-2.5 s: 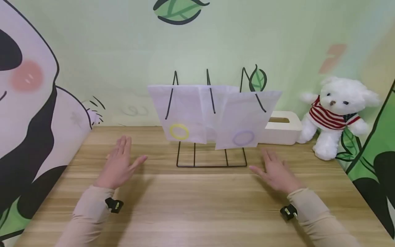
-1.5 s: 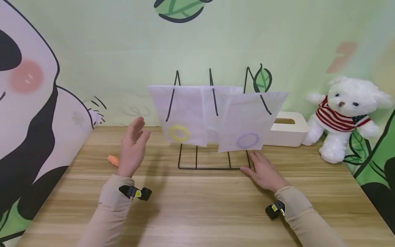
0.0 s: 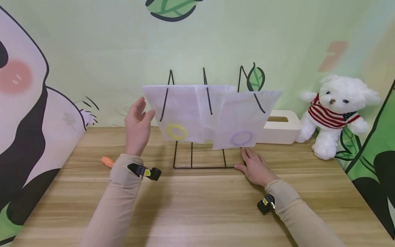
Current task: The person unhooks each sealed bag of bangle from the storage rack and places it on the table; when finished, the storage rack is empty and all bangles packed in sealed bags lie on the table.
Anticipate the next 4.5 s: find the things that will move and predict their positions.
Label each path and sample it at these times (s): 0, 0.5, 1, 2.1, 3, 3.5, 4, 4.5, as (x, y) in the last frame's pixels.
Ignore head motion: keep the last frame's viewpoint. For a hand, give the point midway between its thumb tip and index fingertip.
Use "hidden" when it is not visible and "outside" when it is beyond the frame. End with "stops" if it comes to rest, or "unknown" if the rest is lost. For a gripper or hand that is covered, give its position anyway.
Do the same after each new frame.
left hand: (150, 105) (149, 100) (149, 97) (150, 96) (149, 96) (147, 98) (146, 101) (144, 103)

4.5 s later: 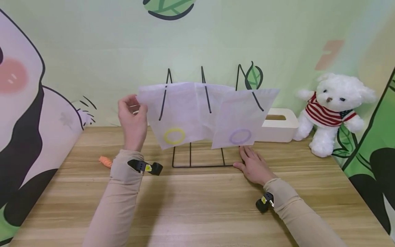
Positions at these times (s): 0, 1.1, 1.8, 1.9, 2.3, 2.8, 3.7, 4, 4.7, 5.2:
sealed bag with yellow bangle: (172, 115) (173, 118) (170, 119) (170, 119) (168, 121) (167, 122) (165, 125) stops

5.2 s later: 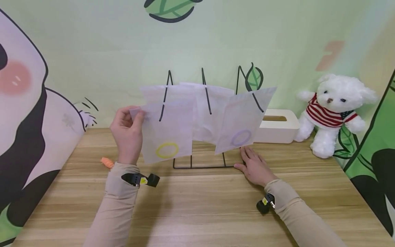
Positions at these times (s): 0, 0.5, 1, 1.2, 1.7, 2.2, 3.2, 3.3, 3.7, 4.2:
sealed bag with yellow bangle: (166, 129) (166, 130) (165, 131) (165, 132) (165, 132) (165, 133) (164, 134) stops

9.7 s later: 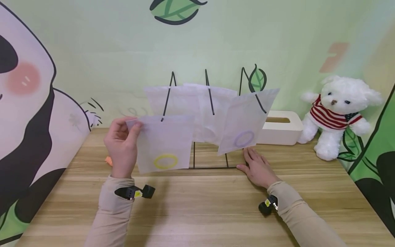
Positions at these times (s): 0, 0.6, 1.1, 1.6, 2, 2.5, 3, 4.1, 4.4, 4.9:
sealed bag with yellow bangle: (164, 143) (161, 145) (161, 146) (158, 147) (151, 148) (143, 150) (109, 167) (87, 202) (102, 212) (117, 208)
left hand: (141, 120) (140, 121) (140, 121) (136, 122) (132, 123) (127, 125) (102, 137) (102, 149) (109, 159) (109, 169)

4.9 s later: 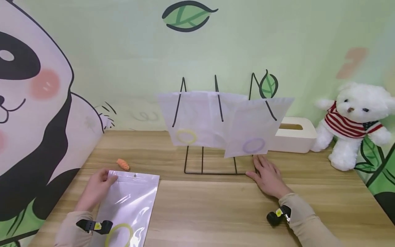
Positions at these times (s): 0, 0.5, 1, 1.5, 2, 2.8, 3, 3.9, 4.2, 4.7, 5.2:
sealed bag with yellow bangle: (127, 211) (126, 212) (113, 206) stops
left hand: (120, 170) (121, 178) (119, 185) (122, 174) (139, 147) (160, 121) (162, 120) (173, 115) (172, 115) (169, 115) (166, 116)

